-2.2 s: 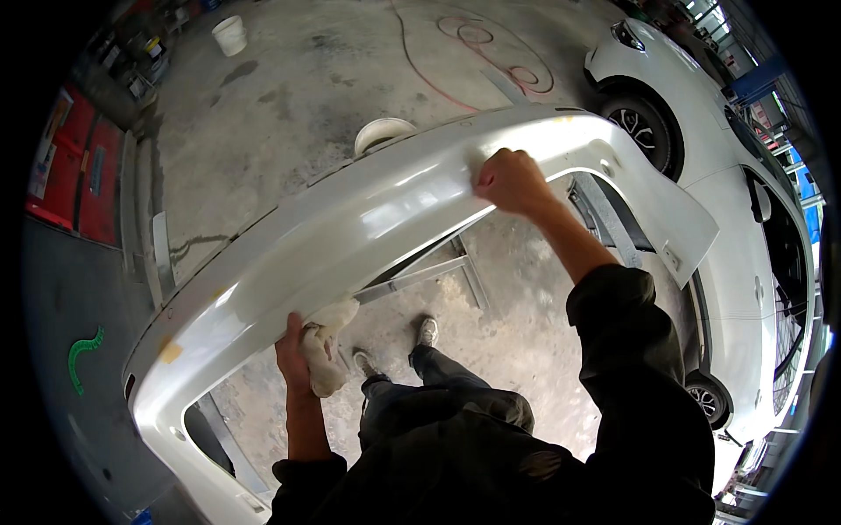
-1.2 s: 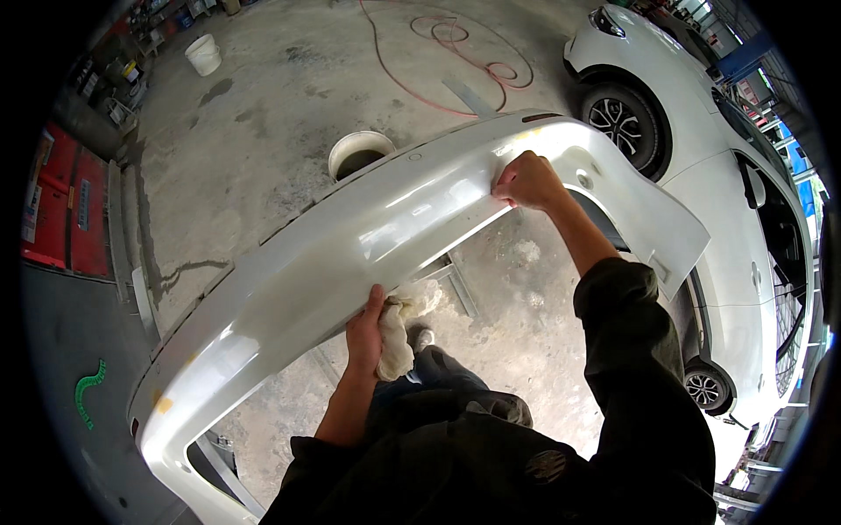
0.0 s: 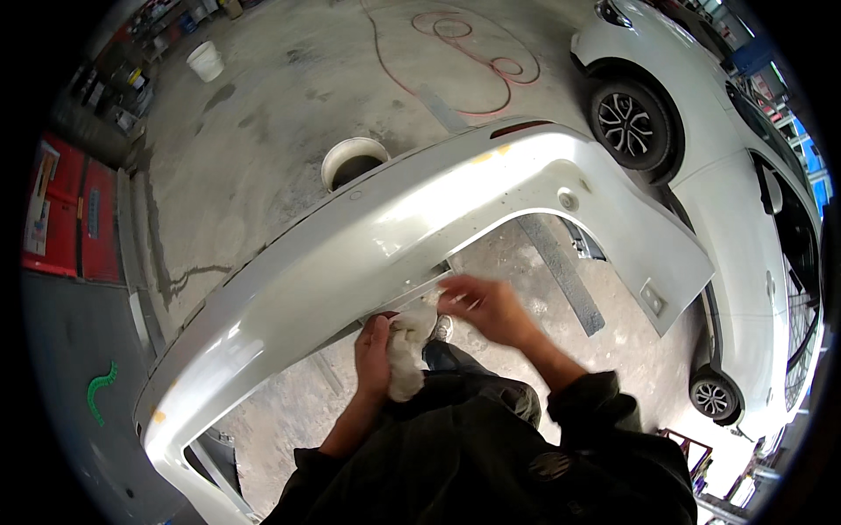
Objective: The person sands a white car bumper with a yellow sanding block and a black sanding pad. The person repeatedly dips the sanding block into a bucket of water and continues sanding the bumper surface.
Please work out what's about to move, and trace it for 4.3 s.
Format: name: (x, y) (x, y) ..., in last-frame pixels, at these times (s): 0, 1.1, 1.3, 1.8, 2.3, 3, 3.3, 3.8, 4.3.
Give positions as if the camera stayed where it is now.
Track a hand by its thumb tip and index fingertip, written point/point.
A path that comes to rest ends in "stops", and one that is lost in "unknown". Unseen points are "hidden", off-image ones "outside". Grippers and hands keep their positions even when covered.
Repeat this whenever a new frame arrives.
crumpled white rag: (407, 349) (424, 241) (491, 176) (475, 194) (445, 220) (391, 255) (405, 255) (385, 352) (374, 352)
left hand: (376, 318)/(393, 310) (341, 301)/(357, 296) (325, 311)/(338, 303) (323, 314)/(332, 312) (334, 313)/(337, 320) (341, 308)/(342, 326) (346, 308)/(356, 308) (371, 327)/(373, 310) (358, 314)/(354, 309)
right hand: (440, 306)/(442, 282) (433, 250)/(433, 236) (514, 168)/(518, 162) (480, 190)/(484, 173) (450, 235)/(445, 231) (418, 256)/(411, 261) (421, 273)/(412, 275) (442, 235)/(450, 232) (465, 211)/(469, 210)

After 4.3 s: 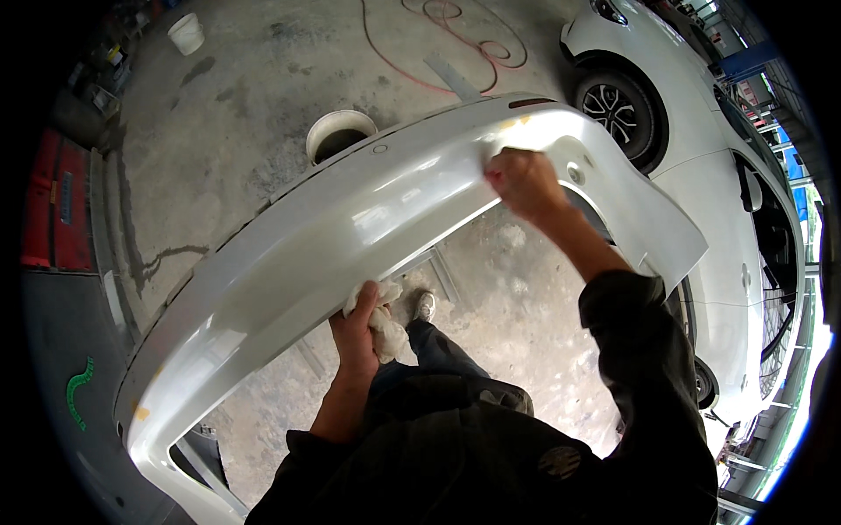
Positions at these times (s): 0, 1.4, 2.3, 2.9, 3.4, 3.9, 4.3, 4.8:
crumpled white rag: (382, 324) (367, 341) (360, 345) (357, 336) stops
left hand: (367, 282)/(360, 278) (329, 296)/(336, 295) (328, 303)/(330, 299) (323, 296)/(335, 300) (329, 295)/(338, 297) (329, 296)/(337, 298) (325, 297)/(335, 300) (325, 299)/(328, 296)
right hand: (481, 179)/(485, 178) (422, 178)/(427, 177) (481, 149)/(485, 147) (488, 173)/(488, 173) (451, 171)/(456, 170) (495, 153)/(496, 152) (486, 147)/(488, 146) (472, 145)/(478, 145)

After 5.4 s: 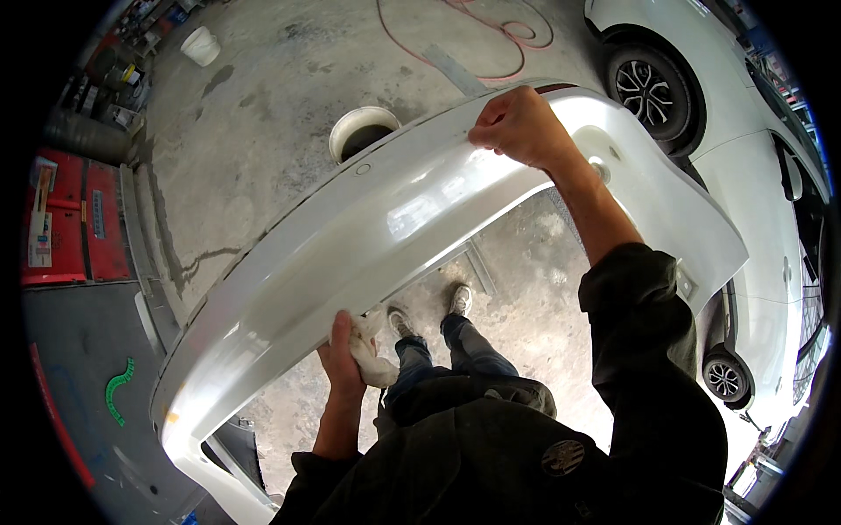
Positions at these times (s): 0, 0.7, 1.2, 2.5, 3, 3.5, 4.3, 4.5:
crumpled white rag: (372, 357) (396, 340) (458, 310) (488, 118) (459, 209) (452, 215) (446, 204) (422, 231)
left hand: (331, 312)/(346, 317) (369, 325)/(377, 317) (422, 350)/(401, 309) (331, 311)/(339, 298) stops
right hand: (471, 141)/(480, 139) (425, 293)/(436, 294) (462, 316)/(457, 297) (460, 170)/(483, 127) (495, 197)/(500, 203) (491, 159)/(499, 159) (461, 158)/(466, 161) (454, 166)/(461, 165)

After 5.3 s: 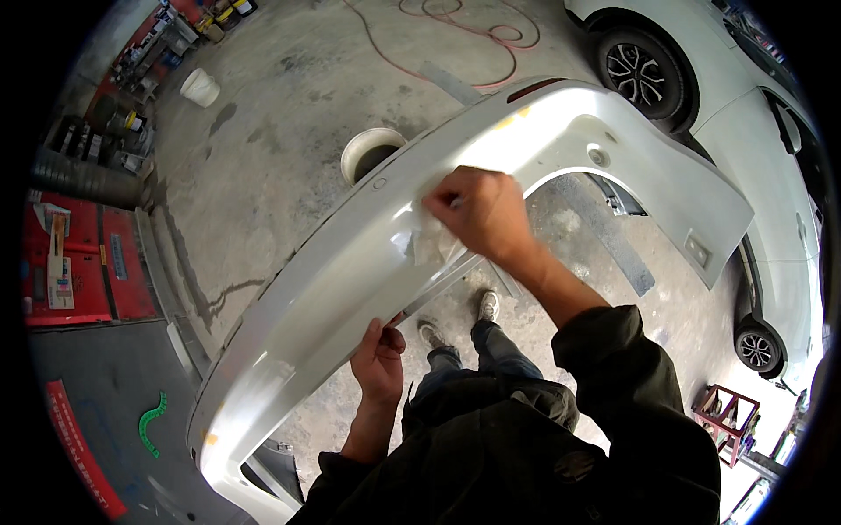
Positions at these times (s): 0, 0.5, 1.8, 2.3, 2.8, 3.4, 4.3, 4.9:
crumpled white rag: (435, 239) (471, 219) (504, 232) hidden hidden (441, 165) (399, 216) (365, 269)
left hand: (372, 321)/(375, 306) (362, 322)/(368, 308) (365, 322)/(373, 307) (387, 311)/(391, 303) (319, 362)/(333, 353) (304, 372)/(322, 363) (292, 397)/(296, 387) (296, 401)/(297, 391)
right hand: (439, 190)/(447, 190) (491, 174)/(495, 176) (510, 175)/(515, 175) (423, 249)/(432, 247) (422, 245)/(430, 236) (421, 240)/(416, 231) (367, 306)/(337, 277) (367, 303)/(337, 273)

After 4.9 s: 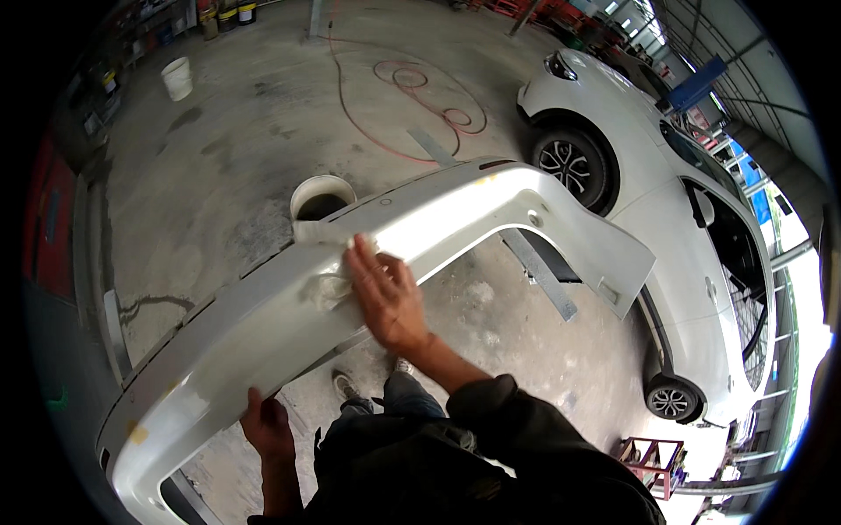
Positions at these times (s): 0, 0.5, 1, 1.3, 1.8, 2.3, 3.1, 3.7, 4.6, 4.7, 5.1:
crumpled white rag: (342, 273) (439, 231) (498, 209) (495, 218) (530, 265) (588, 339) (457, 323) (360, 348) stops
left hand: (248, 388)/(249, 380) (241, 395)/(251, 385) (221, 399)/(235, 394) (220, 397)/(235, 388) (217, 395)/(228, 383) (214, 373)/(225, 361) (330, 501)/(331, 493) outside outside outside outside
right hand: (367, 283)/(359, 245) (467, 232)/(460, 214) (524, 199)/(522, 195) (529, 210)/(526, 203) (566, 260)/(563, 256) (615, 348)/(615, 346) (509, 381)/(506, 364) (481, 431)/(475, 431) (371, 508)/(378, 499) (363, 517)/(363, 511) outside

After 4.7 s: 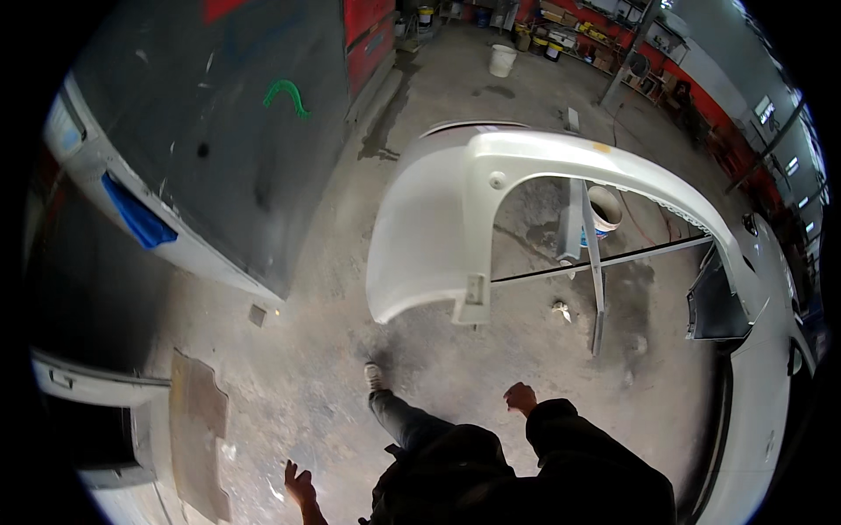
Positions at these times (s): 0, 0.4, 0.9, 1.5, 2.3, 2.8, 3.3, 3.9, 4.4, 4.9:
black sanding pad: hidden hidden hidden hidden hidden hidden (598, 214) (598, 214) (589, 212) (581, 211)
left hand: (304, 465)/(303, 462) (240, 360)/(244, 363) (295, 216)/(291, 219) (390, 101)/(389, 106) (441, 65)/(438, 69) (576, 79)/(577, 84) (624, 114)/(621, 123) (617, 203)/(608, 205) (588, 220)/(585, 222) (617, 213)/(624, 221)
right hand: (511, 404)/(514, 400) (431, 379)/(435, 385) (385, 419)/(380, 423) (307, 303)/(306, 311) (485, 176)/(479, 179) (589, 124)/(590, 120) (607, 156)/(605, 155) (598, 204)/(593, 211) (579, 215)/(572, 220) (578, 212)/(574, 217)

